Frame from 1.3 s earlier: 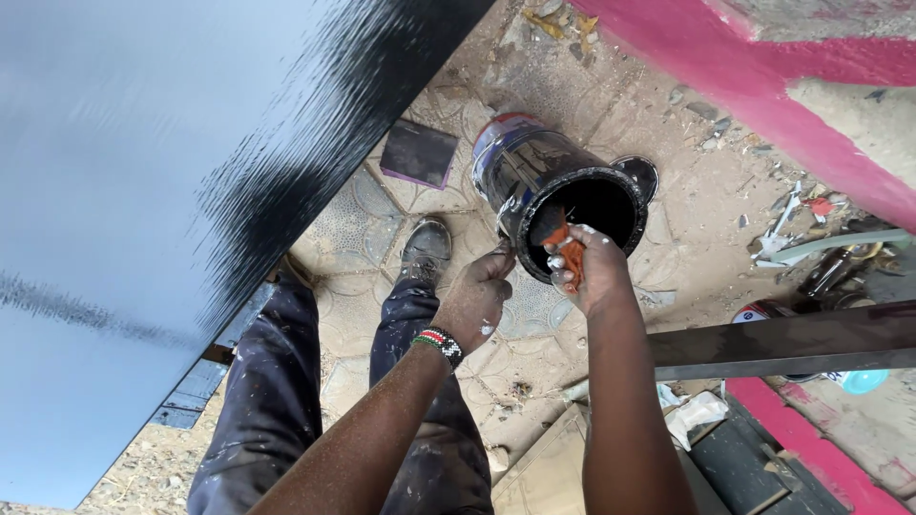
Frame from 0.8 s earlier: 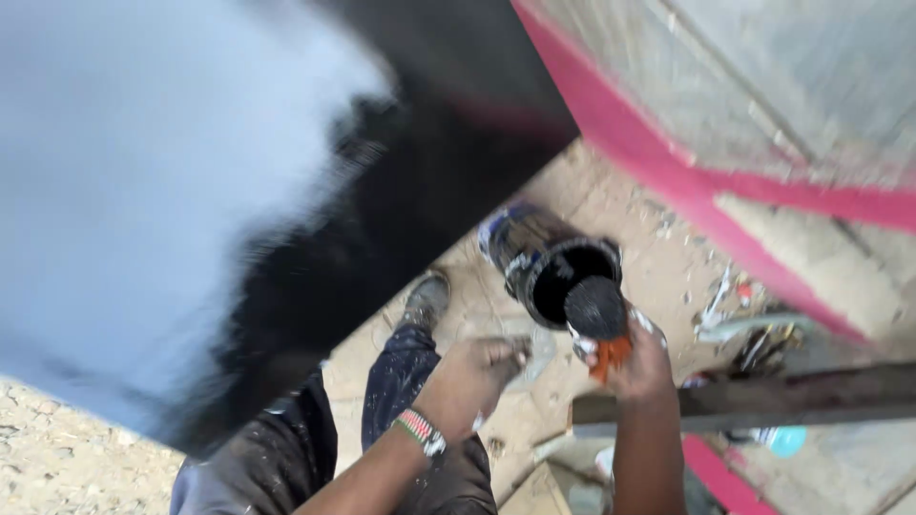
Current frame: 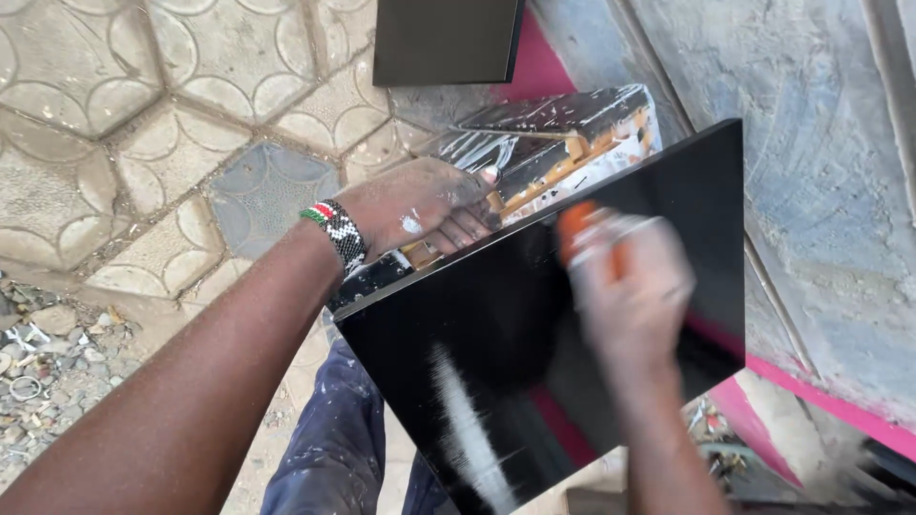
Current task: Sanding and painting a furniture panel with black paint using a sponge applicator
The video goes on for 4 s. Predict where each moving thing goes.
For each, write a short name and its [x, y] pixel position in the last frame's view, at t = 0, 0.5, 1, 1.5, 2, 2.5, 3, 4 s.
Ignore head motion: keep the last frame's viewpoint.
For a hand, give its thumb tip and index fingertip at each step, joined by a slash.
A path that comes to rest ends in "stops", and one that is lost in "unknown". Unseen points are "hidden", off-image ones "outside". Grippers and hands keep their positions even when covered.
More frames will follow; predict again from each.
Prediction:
sponge applicator with orange cloth: [590, 237] [579, 236] [567, 241] [608, 218] [686, 222] [429, 344] [557, 228] outside
left hand: [499, 171]/[497, 224] [473, 131]/[472, 203] [455, 136]/[485, 214] [456, 135]/[454, 199] [456, 145]/[476, 198] [401, 142]/[450, 190] [170, 272]/[258, 272] outside
right hand: [601, 232]/[599, 229] [591, 235]/[585, 246] [582, 243]/[582, 247] [624, 213]/[623, 226] [688, 218]/[688, 215] [426, 346]/[430, 346] [549, 222]/[539, 214] outside/[693, 499]

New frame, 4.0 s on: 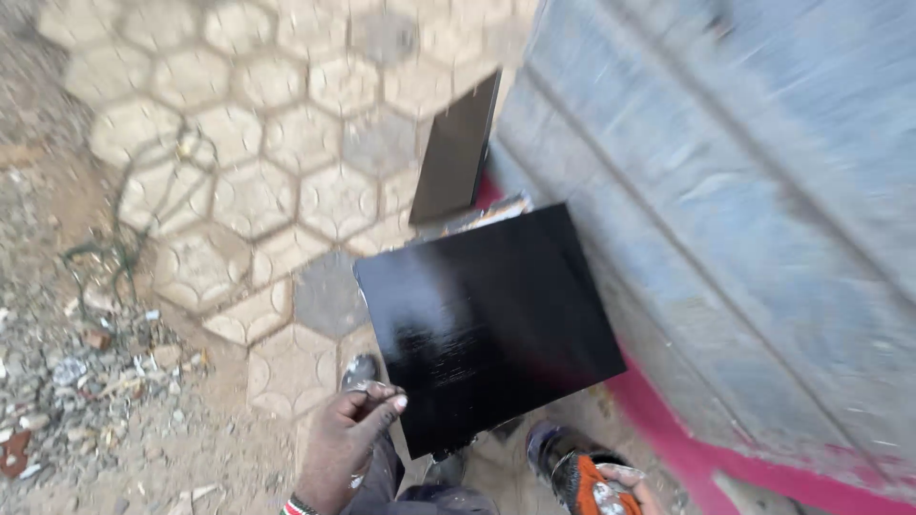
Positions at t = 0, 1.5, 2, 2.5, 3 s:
glossy black panel: [487, 326] [487, 326] [487, 326] [499, 322] [492, 345]
sponge applicator with orange cloth: [594, 484] outside [638, 319] [623, 293] [620, 317]
left hand: [400, 396]/[396, 391] [337, 407]/[351, 416] [340, 355]/[363, 367] [332, 351]/[368, 362] [343, 348]/[368, 360]
right hand: [603, 486]/[599, 463] outside [624, 311]/[619, 307] [606, 283]/[603, 286] [606, 304]/[601, 314]

